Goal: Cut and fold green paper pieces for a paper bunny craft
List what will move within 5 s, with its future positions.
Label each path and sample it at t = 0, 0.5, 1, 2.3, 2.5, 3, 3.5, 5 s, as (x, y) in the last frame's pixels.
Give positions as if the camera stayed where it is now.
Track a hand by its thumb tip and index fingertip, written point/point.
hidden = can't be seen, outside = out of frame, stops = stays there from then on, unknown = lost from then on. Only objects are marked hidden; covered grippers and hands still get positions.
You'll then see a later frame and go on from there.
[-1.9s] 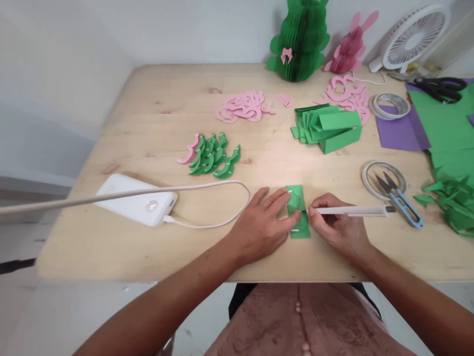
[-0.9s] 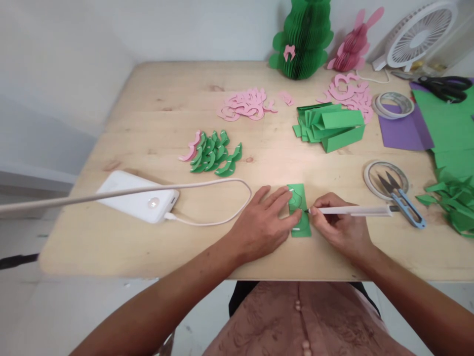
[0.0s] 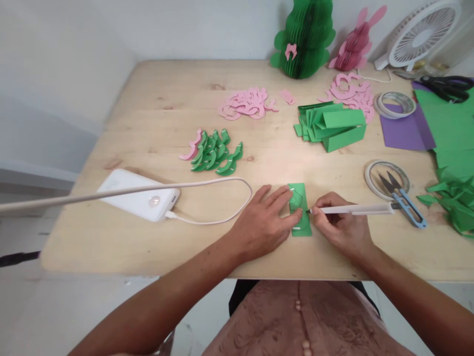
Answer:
white pen: (353, 209) (353, 209) (354, 208) (345, 282) (342, 282) stops
right hand: (315, 208)/(317, 215) (316, 209)/(318, 216) (315, 208)/(318, 217) (316, 240)/(307, 226) stops

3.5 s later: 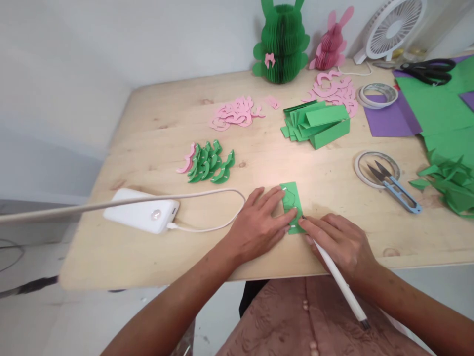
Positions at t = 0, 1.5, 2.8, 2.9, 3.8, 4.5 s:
white pen: (337, 275) (335, 273) (334, 274) (335, 274) (351, 205) (345, 206)
right hand: (311, 236)/(298, 224) (312, 236)/(297, 224) (310, 237)/(298, 225) (311, 237)/(298, 225) (311, 204)/(312, 209) (307, 206)/(308, 211)

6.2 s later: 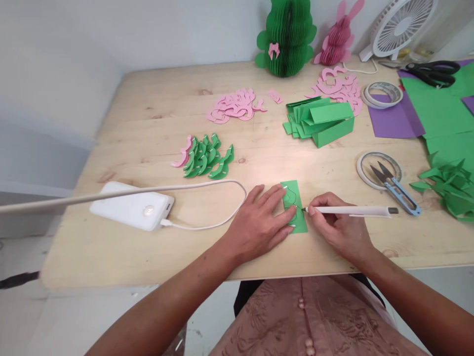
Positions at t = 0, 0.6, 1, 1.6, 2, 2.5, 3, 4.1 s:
white pen: (350, 210) (350, 210) (350, 210) (362, 228) (338, 274) (338, 276) (364, 224) (352, 215)
right hand: (311, 209)/(312, 214) (312, 209)/(314, 215) (313, 210)/(314, 216) (316, 218)/(308, 207) (313, 237)/(300, 222) (313, 237)/(298, 224) (319, 215)/(315, 212) (311, 211)/(312, 215)

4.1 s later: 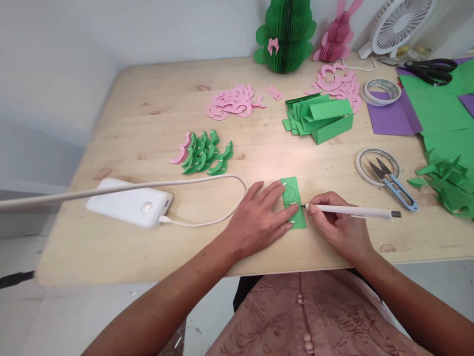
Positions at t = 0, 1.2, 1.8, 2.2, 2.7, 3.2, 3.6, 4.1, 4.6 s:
white pen: (351, 211) (353, 211) (352, 210) (352, 212) (352, 211) (353, 211) (352, 211) (364, 237) (337, 273)
right hand: (311, 207)/(311, 211) (313, 209)/(313, 214) (313, 209)/(314, 215) (313, 208)/(313, 214) (313, 208)/(313, 214) (313, 209)/(315, 216) (313, 210)/(315, 218) (317, 223)/(310, 211) (310, 235)/(300, 221)

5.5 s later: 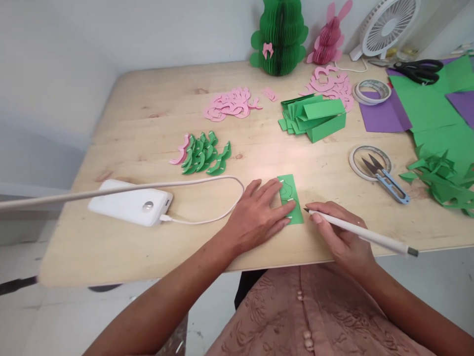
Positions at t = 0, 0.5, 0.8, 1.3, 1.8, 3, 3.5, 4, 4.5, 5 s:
white pen: (360, 230) (351, 217) stops

